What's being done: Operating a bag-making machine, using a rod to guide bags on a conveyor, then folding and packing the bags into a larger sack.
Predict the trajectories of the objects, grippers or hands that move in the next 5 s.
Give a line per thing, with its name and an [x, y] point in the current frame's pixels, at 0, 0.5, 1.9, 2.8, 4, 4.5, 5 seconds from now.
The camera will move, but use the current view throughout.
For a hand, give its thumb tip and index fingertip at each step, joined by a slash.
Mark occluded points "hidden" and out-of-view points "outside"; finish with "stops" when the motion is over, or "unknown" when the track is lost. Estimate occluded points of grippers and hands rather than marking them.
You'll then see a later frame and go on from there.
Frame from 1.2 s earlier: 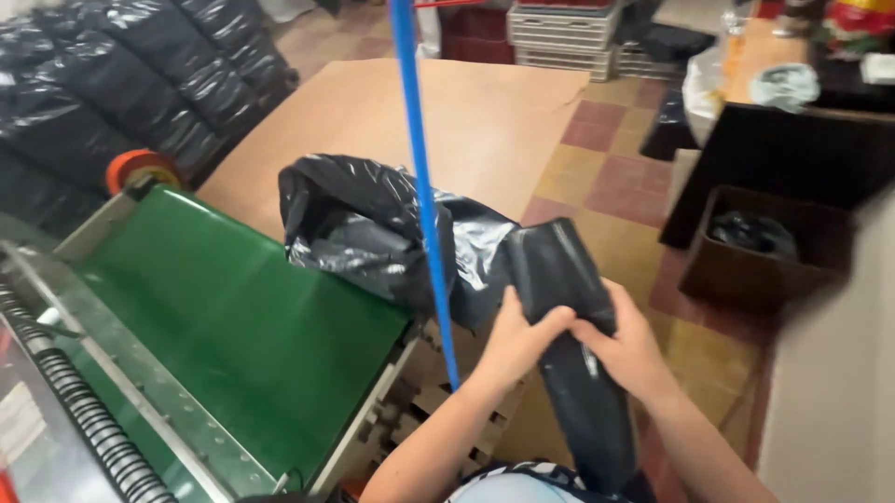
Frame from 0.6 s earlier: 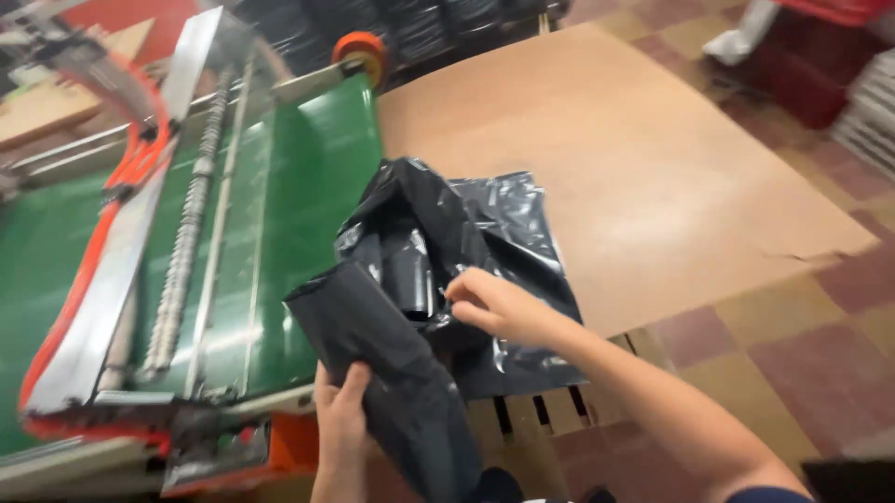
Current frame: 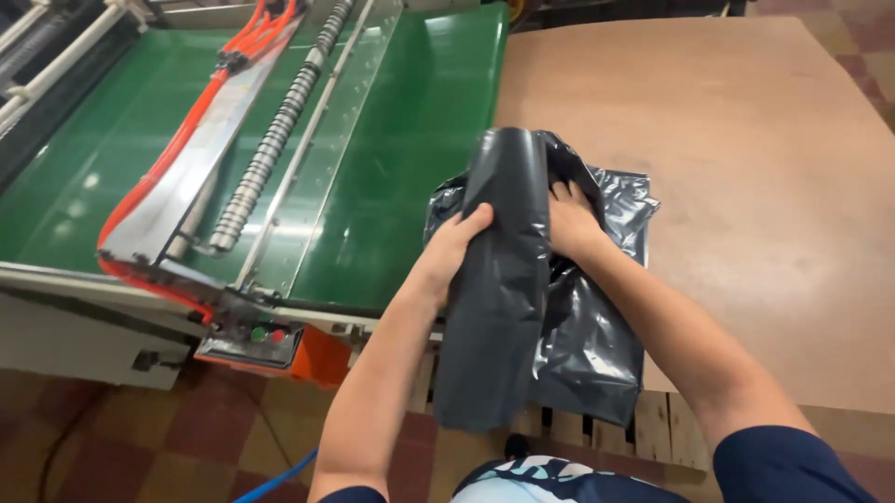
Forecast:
folded bundle of black plastic bags: [496, 279] [508, 265] [507, 242] [539, 248] hidden [527, 226] [513, 212]
large black plastic sack: [557, 224] [548, 206] [552, 204] [544, 214] [523, 213] [518, 212] [505, 204]
left hand: [494, 205]/[501, 213] [532, 196]/[522, 216] [515, 170]/[504, 181] [579, 197]/[543, 160] [566, 180]/[554, 148] [551, 199]/[538, 153] [498, 324]/[497, 301]
right hand: [533, 224]/[540, 208] [589, 215]/[582, 198] [569, 307]/[574, 320] [576, 210]/[583, 208] [557, 150]/[544, 147] [541, 127]/[541, 106] [553, 276]/[556, 266]

